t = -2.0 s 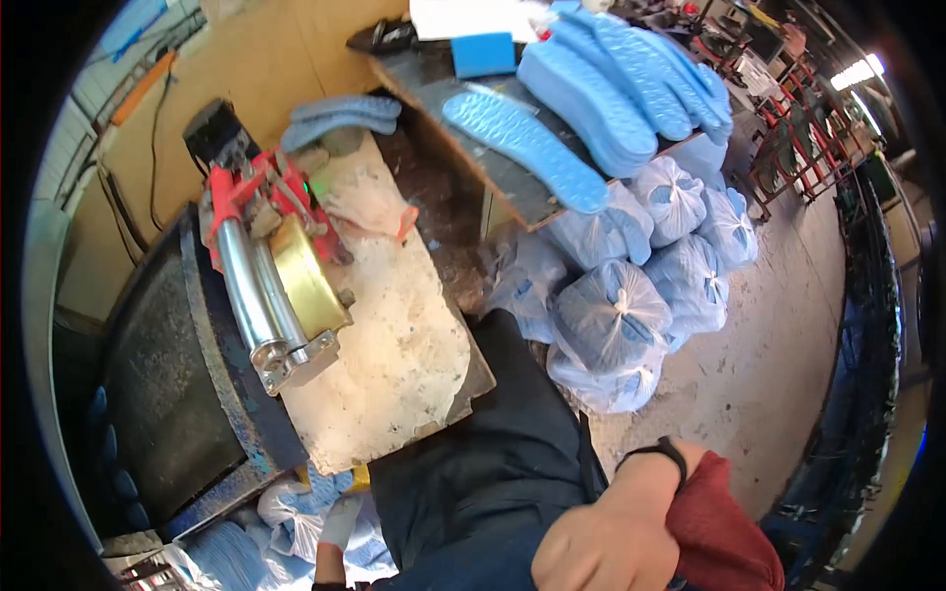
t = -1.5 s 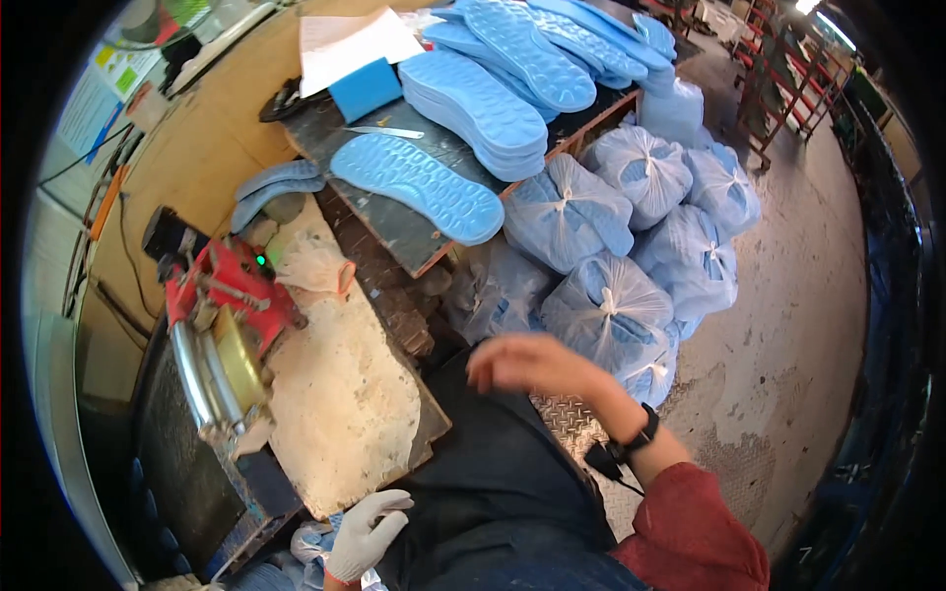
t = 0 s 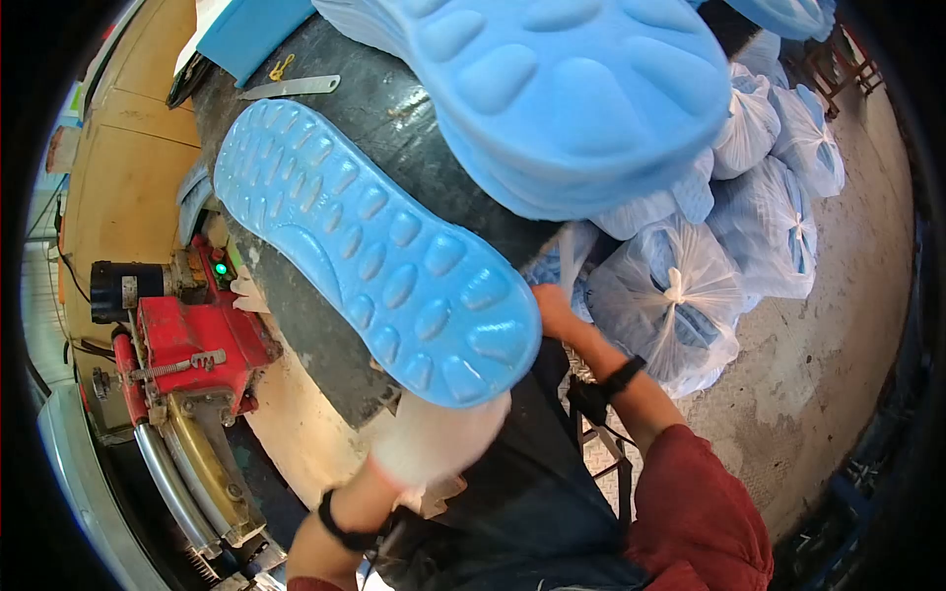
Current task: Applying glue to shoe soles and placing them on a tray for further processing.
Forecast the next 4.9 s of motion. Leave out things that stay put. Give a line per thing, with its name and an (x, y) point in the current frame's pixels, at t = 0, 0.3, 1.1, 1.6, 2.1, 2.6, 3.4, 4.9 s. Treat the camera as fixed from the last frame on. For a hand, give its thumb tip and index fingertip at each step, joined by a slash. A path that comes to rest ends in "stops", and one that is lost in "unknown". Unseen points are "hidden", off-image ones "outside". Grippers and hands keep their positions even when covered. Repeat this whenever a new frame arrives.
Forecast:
open translucent plastic bag: (562, 269) (540, 268) (551, 273) (543, 263) (547, 263) (546, 258) (518, 296) (522, 328)
stack of blue insoles: hidden hidden (534, 292) (529, 297) (535, 297) (537, 293) (589, 277) (338, 467)
left hand: (500, 391)/(509, 362) (495, 333)/(504, 331) (485, 353)/(479, 353) (489, 361)/(482, 363) (502, 366)/(496, 366) (499, 360)/(494, 360) (477, 359)/(471, 360) (360, 478)/(319, 446)
right hand: (519, 306)/(515, 308) (562, 333)/(556, 335) (515, 301)/(527, 284) (484, 289)/(497, 294) (494, 288)/(496, 299) (499, 284)/(507, 294) (599, 271)/(574, 280) (543, 294)/(540, 296)

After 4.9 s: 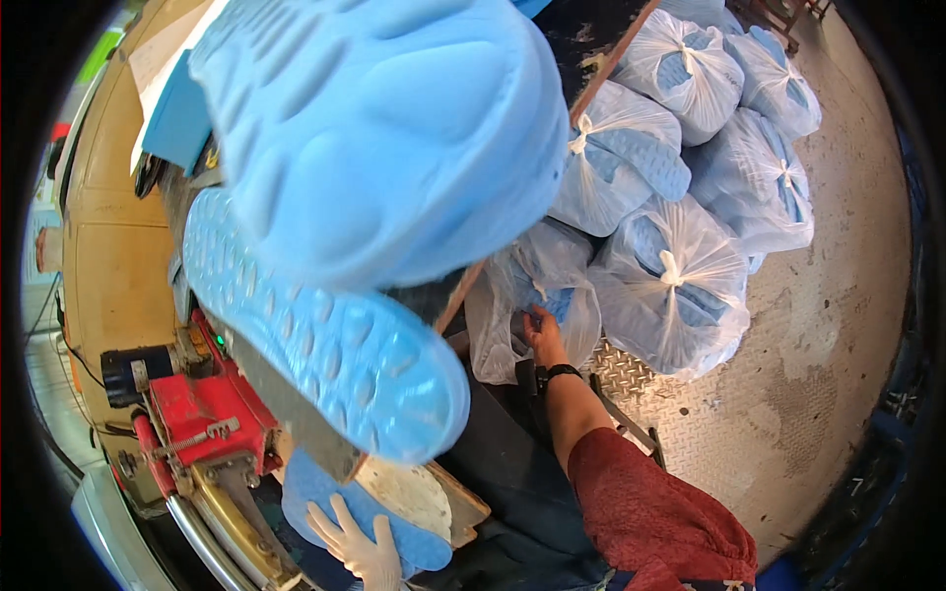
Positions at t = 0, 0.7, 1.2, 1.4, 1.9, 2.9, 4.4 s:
stack of blue insoles: (355, 517) (360, 545) (339, 524) (343, 526) (320, 567) (329, 562) (309, 586)
stack of blue insoles: (553, 306) (544, 303) (533, 300) (575, 369) (387, 551) (379, 500) (372, 515)
left hand: (379, 524)/(333, 501) (372, 533)/(323, 511) (367, 530)/(321, 510) (387, 536)/(326, 518) (389, 544)/(352, 494) (361, 549)/(337, 552) (331, 539)/(320, 532)
right hand: (522, 307)/(520, 309) (521, 294)/(511, 296) (536, 298)/(532, 289) (591, 373)/(594, 312) (369, 538)/(348, 481) (390, 485)/(361, 447) (395, 496)/(362, 457)

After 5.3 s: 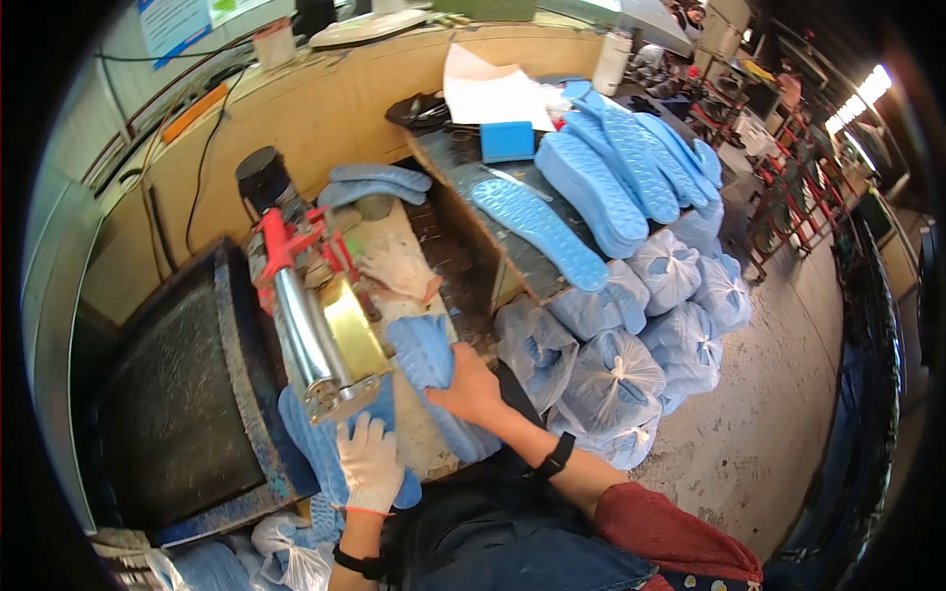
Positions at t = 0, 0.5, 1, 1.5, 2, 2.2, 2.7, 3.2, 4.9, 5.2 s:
stack of blue insoles: (439, 384) (451, 381) (476, 366) (449, 366) (459, 380) (454, 380) (439, 366) hidden hidden hidden
stack of light blue insoles: (591, 192) (591, 192) (587, 186) (577, 191) (602, 161) (594, 199) (482, 325) (447, 365) (446, 383) (446, 383)
left hand: (400, 446)/(393, 439) (462, 407)/(437, 366) (473, 401)/(452, 360) (527, 395)/(515, 359) (505, 363)/(486, 363) (511, 364)/(496, 364) (501, 414)/(497, 389) (426, 391)/(404, 352) (232, 384)/(240, 331) (260, 353)/(264, 322)
right hand: (427, 391)/(456, 346) (442, 369)/(460, 342) (588, 188)/(603, 175) (576, 213)/(595, 169) (605, 173)/(617, 141) (608, 218)/(594, 186) (484, 353)/(490, 303) (440, 388)/(450, 339) (390, 326)/(368, 304) (400, 397)/(403, 388)

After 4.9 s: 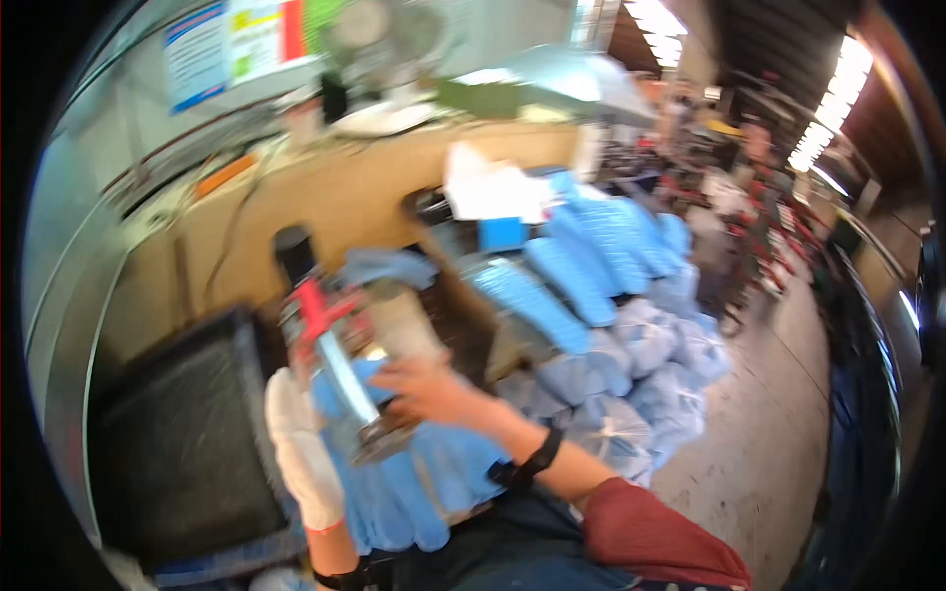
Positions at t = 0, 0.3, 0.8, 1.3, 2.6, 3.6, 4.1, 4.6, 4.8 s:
stack of light blue insoles: (458, 458) (458, 458) (458, 458) (458, 458) (456, 436) (452, 437) (456, 432) (451, 448) (451, 448)
blue insole: (343, 392) (349, 388) (341, 534) (405, 548) (207, 506) stops
blue insole: hidden hidden hidden (440, 478) (340, 401) (415, 549) (419, 544) (292, 505) (224, 469)
left hand: (278, 428)/(280, 385) (289, 409)/(289, 384) (305, 481)/(325, 460) (399, 573)/(398, 551) (285, 399)/(286, 374) (405, 540)/(420, 527) (417, 553)/(432, 542) (289, 520)/(295, 525) (210, 475)/(215, 473)
right hand: (409, 388)/(390, 369) (410, 456)/(411, 449) (394, 471)/(401, 448) (431, 466)/(424, 450) (442, 437)/(450, 404) (452, 441)/(463, 391) (450, 440)/(464, 393) (457, 439)/(468, 393) (464, 434)/(469, 384)

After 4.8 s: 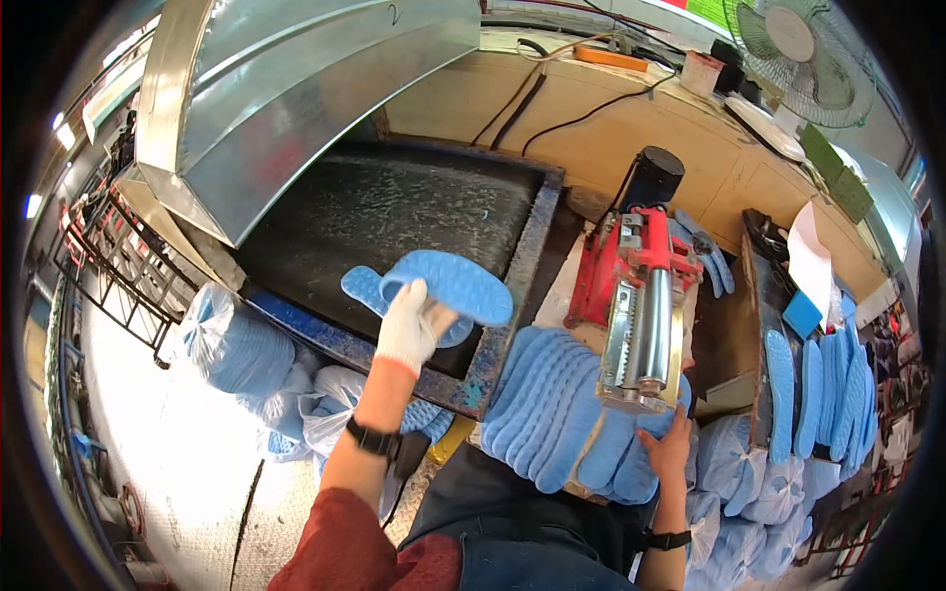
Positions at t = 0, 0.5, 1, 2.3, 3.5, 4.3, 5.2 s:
blue insole: (446, 287) (423, 228) (400, 256) (380, 246) stops
blue insole: hidden hidden (692, 343) (568, 427) (425, 211) stops
blue insole: hidden hidden hidden hidden (625, 329) (413, 183) (429, 179)
left hand: (423, 280)/(429, 281) (417, 228)/(424, 232) (387, 246)/(370, 236) (515, 328)/(557, 340) (569, 285)/(581, 272) (384, 170)/(412, 188) (591, 286)/(608, 249)
right hand: (641, 433)/(683, 402) (648, 434)/(682, 405) (697, 381)/(705, 360) (582, 418)/(607, 397) (657, 420)/(677, 407) (647, 451)/(678, 416) (667, 397)/(682, 371)

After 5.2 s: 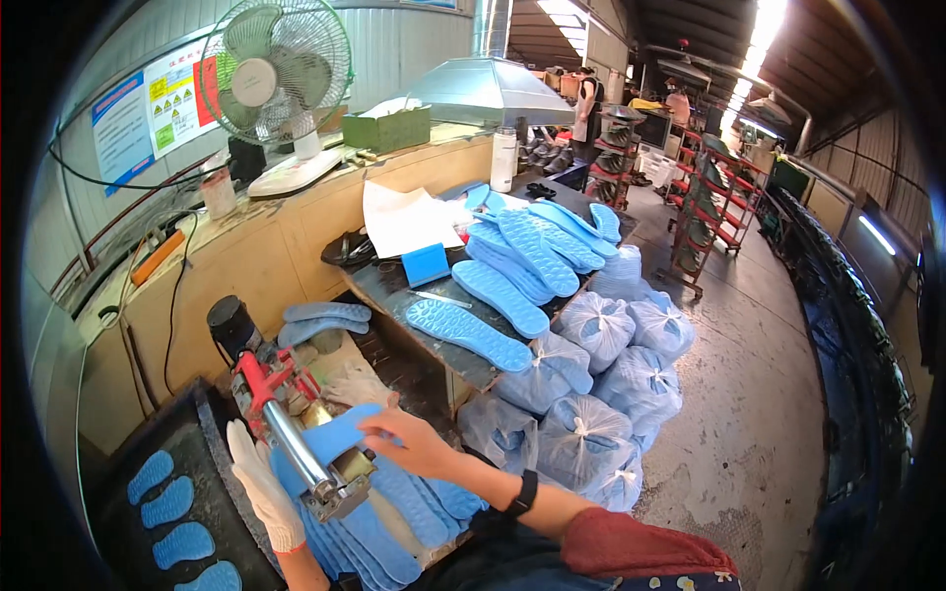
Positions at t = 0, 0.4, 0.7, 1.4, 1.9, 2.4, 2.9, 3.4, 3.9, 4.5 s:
blue insole: (325, 442) (314, 512) (304, 558) (250, 533) stops
blue insole: hidden hidden hidden (366, 404) (316, 446) (321, 533) (415, 567) (410, 566) (243, 481) (227, 482)
left hand: (231, 468)/(231, 425) (267, 515)/(295, 490) (248, 557)/(269, 529) (236, 571)/(226, 555) (248, 462)/(237, 437) (287, 517)/(295, 500) (402, 583)/(421, 564) (389, 580)/(396, 560) (214, 485)/(216, 481) (172, 499)/(177, 492)
right hand: (367, 457)/(355, 431) (399, 474)/(396, 465) (369, 513)/(365, 494) (389, 412)/(377, 397) (397, 446)/(393, 427) (408, 471)/(402, 442) (408, 471)/(402, 442) unknown

